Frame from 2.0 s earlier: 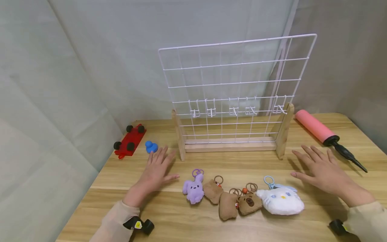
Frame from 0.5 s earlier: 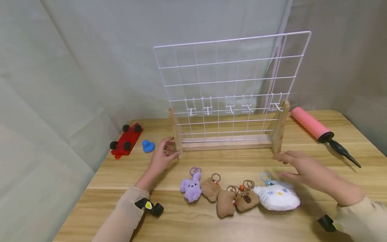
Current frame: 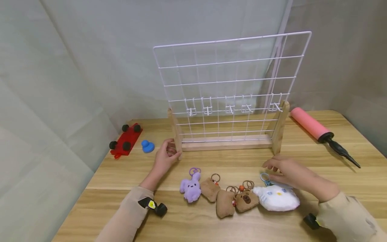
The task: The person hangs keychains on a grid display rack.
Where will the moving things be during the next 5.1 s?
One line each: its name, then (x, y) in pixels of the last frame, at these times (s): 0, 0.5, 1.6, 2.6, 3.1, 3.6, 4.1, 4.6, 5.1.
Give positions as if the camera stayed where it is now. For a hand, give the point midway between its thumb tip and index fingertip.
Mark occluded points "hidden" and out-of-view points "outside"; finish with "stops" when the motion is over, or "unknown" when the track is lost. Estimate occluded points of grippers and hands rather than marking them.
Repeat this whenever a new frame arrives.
white cat plush keychain: (277, 198) (277, 198) (278, 198) (277, 198) (280, 205) (281, 192) (278, 177) (277, 160) (275, 146)
right hand: (260, 173) (259, 177) (259, 178) (267, 177) (277, 174) (286, 171) (285, 160) (284, 143) (283, 126)

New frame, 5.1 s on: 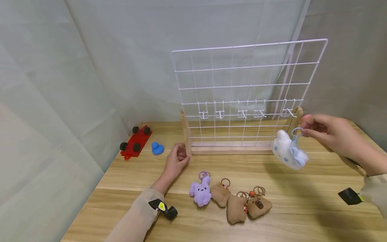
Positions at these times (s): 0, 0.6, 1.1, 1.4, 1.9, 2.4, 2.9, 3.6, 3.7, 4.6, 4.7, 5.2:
white cat plush keychain: (289, 151) (287, 138) stops
right hand: (297, 131) (295, 119) (293, 118) (291, 118) (296, 116) (297, 124) (289, 144) (272, 170) (269, 173) (256, 189) (255, 190) (253, 191)

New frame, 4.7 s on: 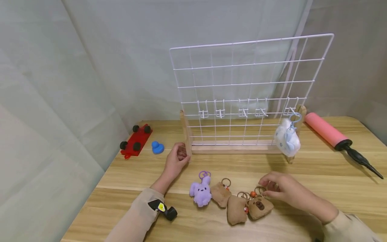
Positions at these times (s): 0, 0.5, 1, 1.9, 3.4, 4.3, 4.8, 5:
brown capybara plush keychain: (260, 207) (260, 207) (260, 207) (262, 209) (263, 166) (262, 136) (260, 136) (262, 132)
right hand: (256, 190) (254, 192) (256, 193) (262, 191) (264, 145) (263, 118) stops

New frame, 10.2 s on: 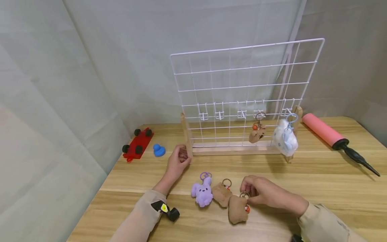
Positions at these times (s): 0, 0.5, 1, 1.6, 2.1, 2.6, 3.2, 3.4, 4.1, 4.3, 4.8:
brown capybara plush keychain: (238, 209) (238, 209) (238, 209) (241, 209) (255, 195) (252, 176) (247, 163) (246, 154) (243, 139) stops
right hand: (239, 198) (240, 197) (241, 198) (246, 193) (249, 181) (248, 162) (247, 144) (246, 136) (244, 118) (243, 117) (240, 118)

